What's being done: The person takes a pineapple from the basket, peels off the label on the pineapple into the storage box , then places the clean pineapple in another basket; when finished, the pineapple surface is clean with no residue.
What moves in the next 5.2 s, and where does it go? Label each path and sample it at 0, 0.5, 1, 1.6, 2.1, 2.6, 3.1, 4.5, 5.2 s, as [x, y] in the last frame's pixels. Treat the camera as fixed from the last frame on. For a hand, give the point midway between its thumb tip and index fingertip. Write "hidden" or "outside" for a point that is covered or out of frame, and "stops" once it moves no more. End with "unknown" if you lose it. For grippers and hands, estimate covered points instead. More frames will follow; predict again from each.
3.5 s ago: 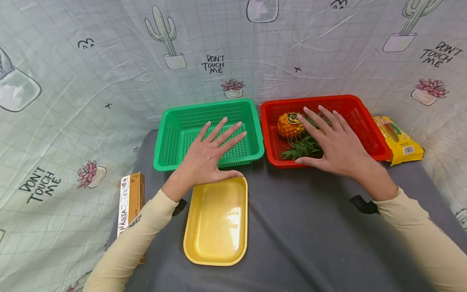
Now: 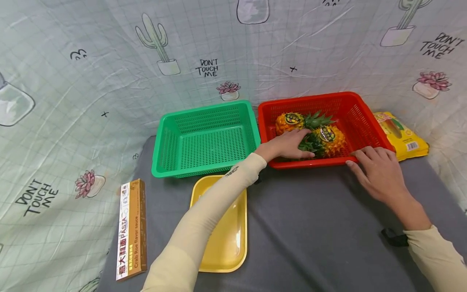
small pineapple with green crown: [324, 142] [324, 141] [323, 140] [323, 141] [321, 145] [321, 142] [318, 140] [296, 209] [302, 222]
round black and yellow label: [328, 134] [328, 134] [328, 134] [328, 134] [329, 139] [334, 137] [330, 133] [325, 193] [321, 213]
left hand: [313, 143] [311, 144] [308, 144] [309, 146] [310, 147] [311, 142] [306, 138] [293, 186] [293, 204]

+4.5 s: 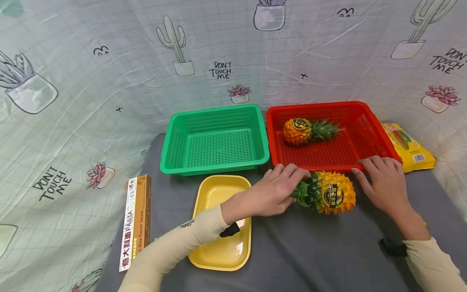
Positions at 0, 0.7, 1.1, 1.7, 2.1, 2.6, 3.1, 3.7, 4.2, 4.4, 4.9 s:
small pineapple with green crown: [325, 193] [321, 213] [318, 214] [314, 213] [313, 213] [313, 211] [312, 210] [313, 210] [314, 210] [315, 210] [318, 212]
round black and yellow label: [333, 195] [329, 216] [324, 215] [317, 210] stops
left hand: [301, 189] [300, 207] [298, 209] [295, 211] [295, 212] [295, 211] [294, 210] [294, 210] [298, 208] [307, 208] [314, 206]

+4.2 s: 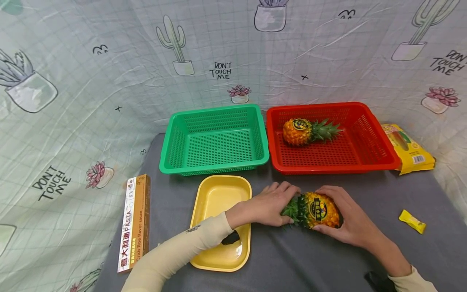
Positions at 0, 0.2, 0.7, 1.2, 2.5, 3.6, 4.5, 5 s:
round black and yellow label: [317, 209] [317, 209] [317, 210] [318, 209] [281, 196] [244, 195] [239, 201] [237, 202]
left hand: [297, 208] [306, 208] [313, 207] [312, 205] [278, 191] [238, 190] [235, 196] [229, 198]

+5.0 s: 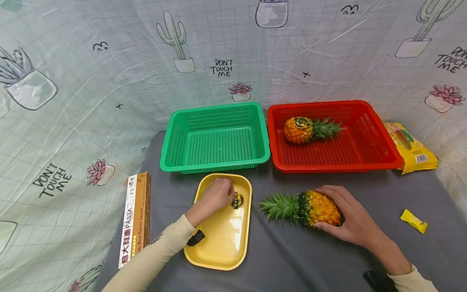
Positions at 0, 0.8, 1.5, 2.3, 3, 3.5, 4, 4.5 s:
small pineapple with green crown: [309, 208] [310, 208] [310, 209] [314, 209] [318, 210] stops
left hand: [230, 196] [240, 188] [286, 187] [312, 205] [321, 214] [317, 212] stops

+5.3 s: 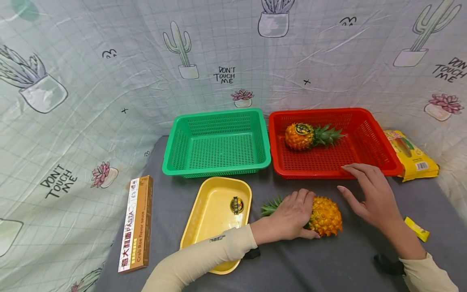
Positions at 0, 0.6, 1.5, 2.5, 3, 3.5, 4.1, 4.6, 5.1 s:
small pineapple with green crown: [320, 217] [319, 217] [326, 221] [316, 194] [287, 164] [253, 141] [228, 129] [227, 132] [225, 134]
left hand: [316, 218] [316, 217] [323, 223] [317, 195] [290, 164] [257, 142] [231, 130] [229, 132] [227, 133]

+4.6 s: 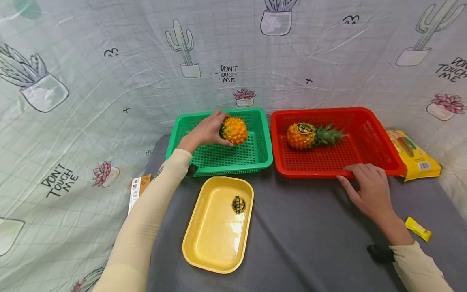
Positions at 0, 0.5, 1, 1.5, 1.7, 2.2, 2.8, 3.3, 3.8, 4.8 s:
small pineapple with green crown: [230, 131] [228, 133] [227, 134] [227, 135] [226, 135] stops
left hand: [230, 131] [228, 133] [227, 135] [225, 137] [226, 134] [241, 127] [262, 132] [282, 140] [303, 135] [313, 129]

